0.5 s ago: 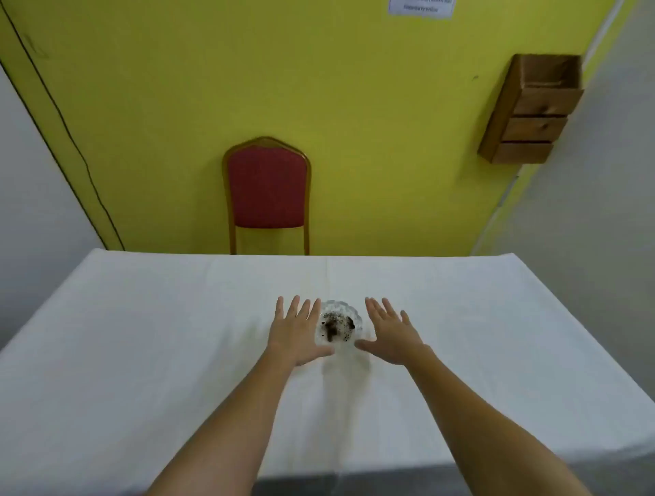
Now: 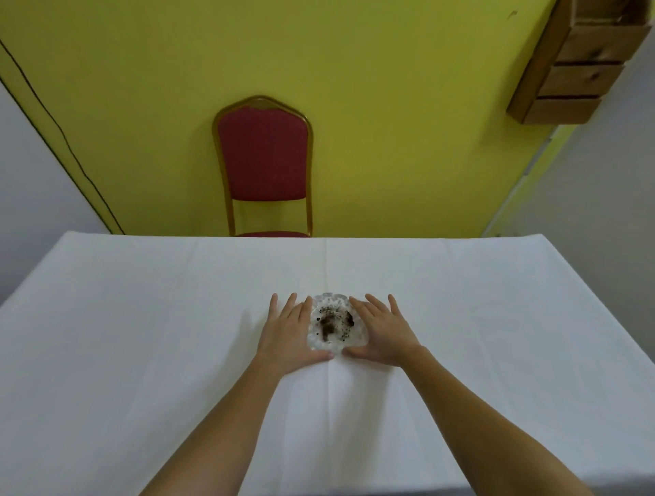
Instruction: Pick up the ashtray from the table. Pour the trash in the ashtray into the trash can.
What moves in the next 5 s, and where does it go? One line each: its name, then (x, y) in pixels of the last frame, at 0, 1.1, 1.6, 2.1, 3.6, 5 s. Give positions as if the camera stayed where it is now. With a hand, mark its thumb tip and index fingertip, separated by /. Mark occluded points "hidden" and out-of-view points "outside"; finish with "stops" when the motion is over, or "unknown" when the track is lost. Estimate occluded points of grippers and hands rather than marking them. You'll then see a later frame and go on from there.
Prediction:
clear glass ashtray: (336, 323) (368, 351) (568, 436) outside outside outside
left hand: (335, 350)/(307, 292) (357, 389)/(341, 293) (535, 474)/(534, 343) outside outside outside
right hand: (344, 347)/(352, 294) (373, 389)/(394, 313) (554, 478)/(608, 395) outside outside outside

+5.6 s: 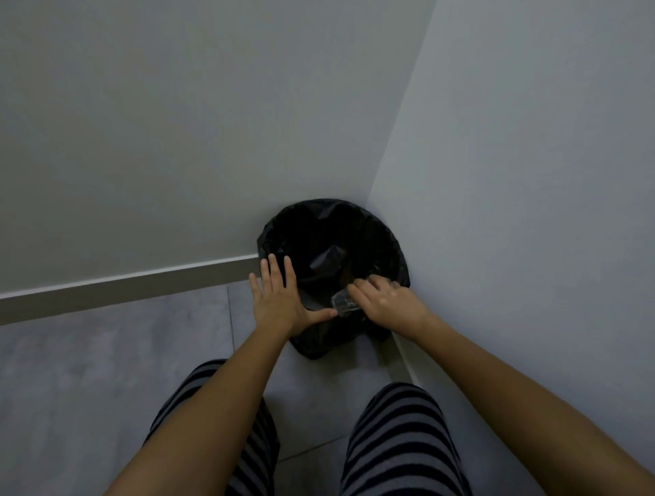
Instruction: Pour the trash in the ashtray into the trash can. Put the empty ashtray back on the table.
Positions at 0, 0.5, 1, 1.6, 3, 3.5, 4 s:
clear glass ashtray: (352, 301) (352, 277) (362, 252) outside hidden hidden hidden
left hand: (336, 310)/(284, 255) (339, 311)/(279, 260) (347, 299)/(305, 243) outside unknown
right hand: (361, 295)/(353, 283) (370, 280)/(361, 266) (379, 241)/(378, 233) outside unknown

